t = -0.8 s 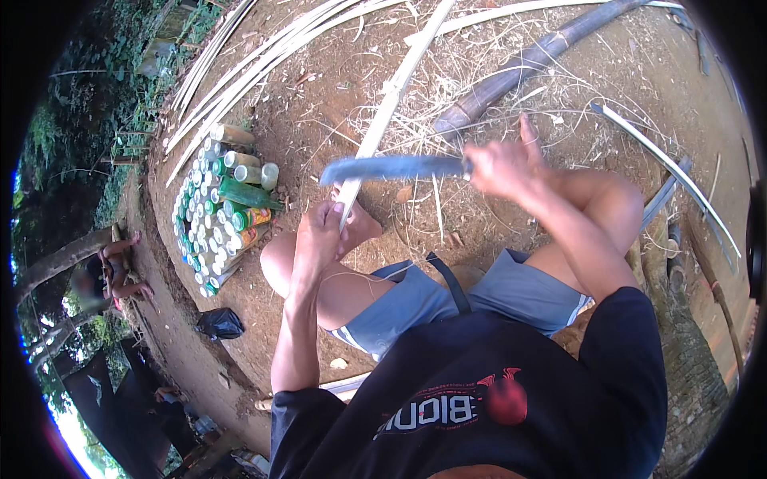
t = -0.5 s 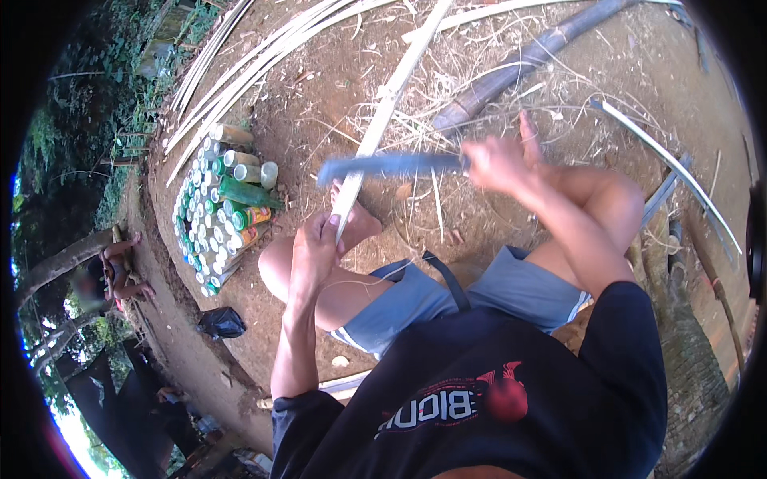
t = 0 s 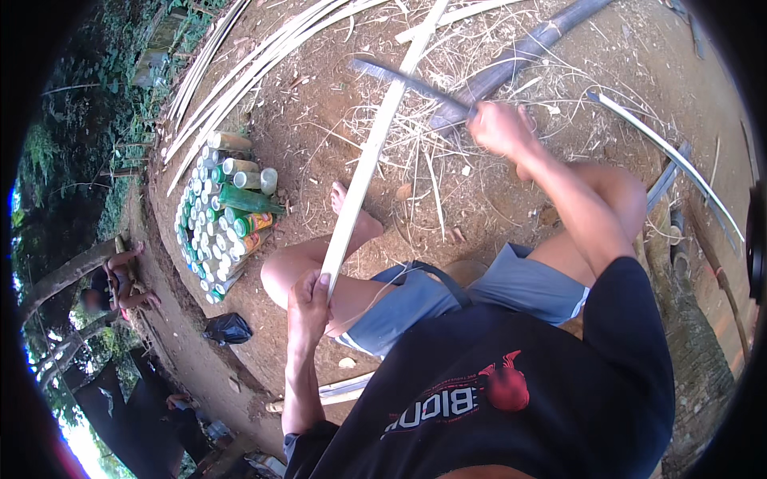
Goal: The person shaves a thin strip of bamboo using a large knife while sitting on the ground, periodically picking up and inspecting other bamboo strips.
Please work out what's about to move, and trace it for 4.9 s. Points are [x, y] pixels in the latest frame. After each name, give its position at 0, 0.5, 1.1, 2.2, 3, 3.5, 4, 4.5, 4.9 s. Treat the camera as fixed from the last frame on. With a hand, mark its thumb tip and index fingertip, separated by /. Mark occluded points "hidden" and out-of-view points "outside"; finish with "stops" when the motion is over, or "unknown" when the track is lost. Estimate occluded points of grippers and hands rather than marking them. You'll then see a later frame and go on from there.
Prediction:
large knife: [422, 87] [435, 100] [428, 75] [420, 221] [453, 107] [448, 125] [466, 37] [457, 68] [427, 201]
long bamboo strip: [375, 141] [379, 140] [375, 150] [389, 180] [403, 173] [410, 156] [404, 127] [410, 148] [400, 195]
left hand: [325, 276]/[333, 282] [322, 297]/[331, 307] [332, 299]/[335, 301] [359, 280]/[364, 284] [367, 299]/[369, 301] [362, 319]/[364, 321] [345, 339]/[345, 334] [361, 304]/[363, 305] [379, 288]/[377, 295]
right hand: [475, 120]/[479, 120] [492, 119]/[493, 117] [485, 113]/[486, 115] [498, 202]/[496, 195] [510, 149]/[511, 153] [507, 131]/[508, 129] [504, 73]/[508, 77] [498, 105]/[508, 109] [476, 243]/[485, 231]

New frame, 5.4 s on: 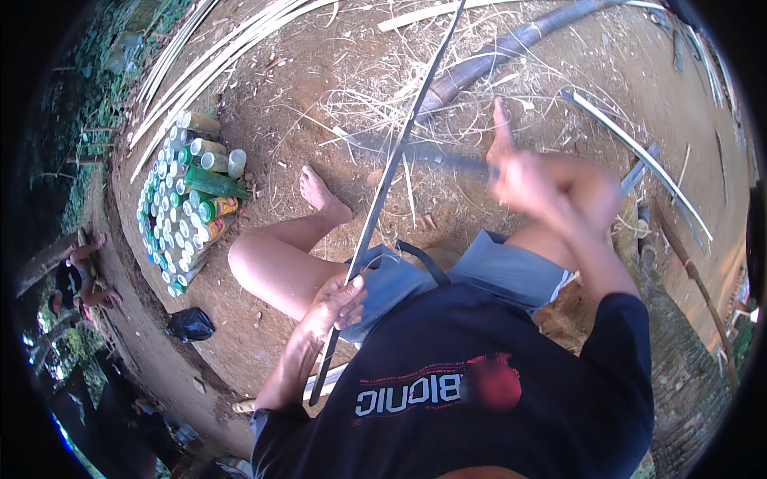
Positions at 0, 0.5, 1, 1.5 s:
large knife: [431, 157] [433, 111] [479, 13] [481, 45]
long bamboo strip: [385, 186] [386, 142] [400, 113] [387, 127]
left hand: [358, 275]/[360, 290] [341, 297]/[337, 311] [329, 317]/[326, 327] [309, 305]/[333, 325]
right hand: [498, 182]/[500, 178] [505, 116]/[504, 114] [517, 47]/[518, 47] [504, 86]/[514, 95]

